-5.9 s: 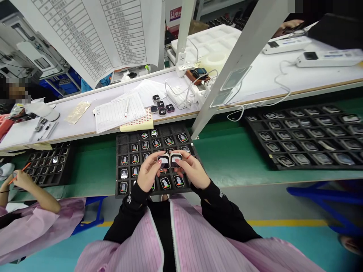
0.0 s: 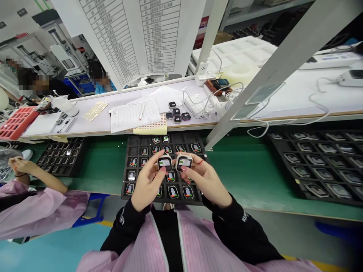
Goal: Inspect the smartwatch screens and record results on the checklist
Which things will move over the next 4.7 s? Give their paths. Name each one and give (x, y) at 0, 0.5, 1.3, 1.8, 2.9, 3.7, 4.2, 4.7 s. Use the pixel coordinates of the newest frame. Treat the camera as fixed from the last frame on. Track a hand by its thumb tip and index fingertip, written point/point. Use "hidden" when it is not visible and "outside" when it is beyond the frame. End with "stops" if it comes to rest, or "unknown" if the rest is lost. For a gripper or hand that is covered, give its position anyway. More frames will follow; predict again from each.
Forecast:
square smartwatch with light frame: (165, 163) (165, 160) (165, 152) (166, 152) (168, 152) (169, 154) (164, 156) (150, 159)
square smartwatch with light frame: (184, 162) (184, 159) (188, 153) (188, 153) (189, 153) (188, 154) (184, 158) (185, 152)
left hand: (166, 167)/(164, 152) (169, 166)/(164, 147) (175, 162)/(165, 138) (176, 163)/(166, 138) (179, 161)/(170, 140) (177, 161)/(170, 141) (172, 157)/(167, 146) (156, 164)/(150, 150)
right hand: (179, 165)/(176, 155) (190, 152)/(176, 150) (195, 144)/(176, 141) (195, 149)/(177, 142) (192, 158)/(180, 142) (188, 161)/(179, 143) (184, 162)/(175, 148) (182, 160)/(181, 142)

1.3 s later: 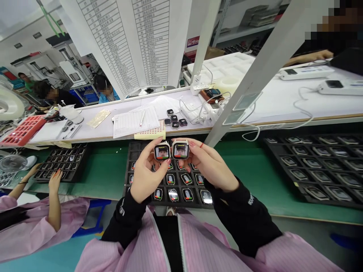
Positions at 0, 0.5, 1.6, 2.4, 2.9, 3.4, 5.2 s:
square smartwatch with light frame: (162, 152) (163, 152) (165, 152) (166, 154) (162, 156) (150, 161) (135, 157)
left hand: (170, 159)/(162, 139) (171, 159)/(162, 138) (174, 158)/(166, 140) (173, 158)/(166, 142) (168, 155)/(164, 146) (156, 164)/(149, 152) (157, 140)/(156, 140)
right hand: (186, 142)/(171, 141) (186, 146)/(172, 142) (184, 154)/(175, 143) (181, 157)/(174, 143) (178, 158)/(171, 148) (178, 159)/(177, 144) (178, 142)/(179, 143)

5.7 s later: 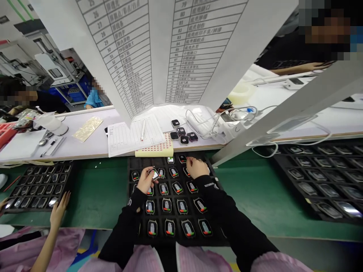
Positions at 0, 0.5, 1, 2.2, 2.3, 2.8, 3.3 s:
smartwatch with green and white screen: (155, 175) (145, 193) (143, 201) (146, 209) (147, 209) (159, 215) (179, 218)
smartwatch with green and white screen: (170, 159) (170, 159) (170, 162) (168, 178) (168, 186) (174, 206) (194, 210)
left hand: (155, 168)/(153, 168) (146, 196)/(142, 182) (144, 205)/(138, 186) (155, 215)/(144, 192) (156, 216)/(145, 192) (164, 222)/(155, 197) (185, 224)/(175, 199)
right hand: (188, 159)/(189, 161) (175, 157)/(175, 158) (168, 158)/(170, 157) (169, 171)/(166, 177) (167, 178)/(164, 185) (172, 203)/(166, 199) (191, 215)/(183, 202)

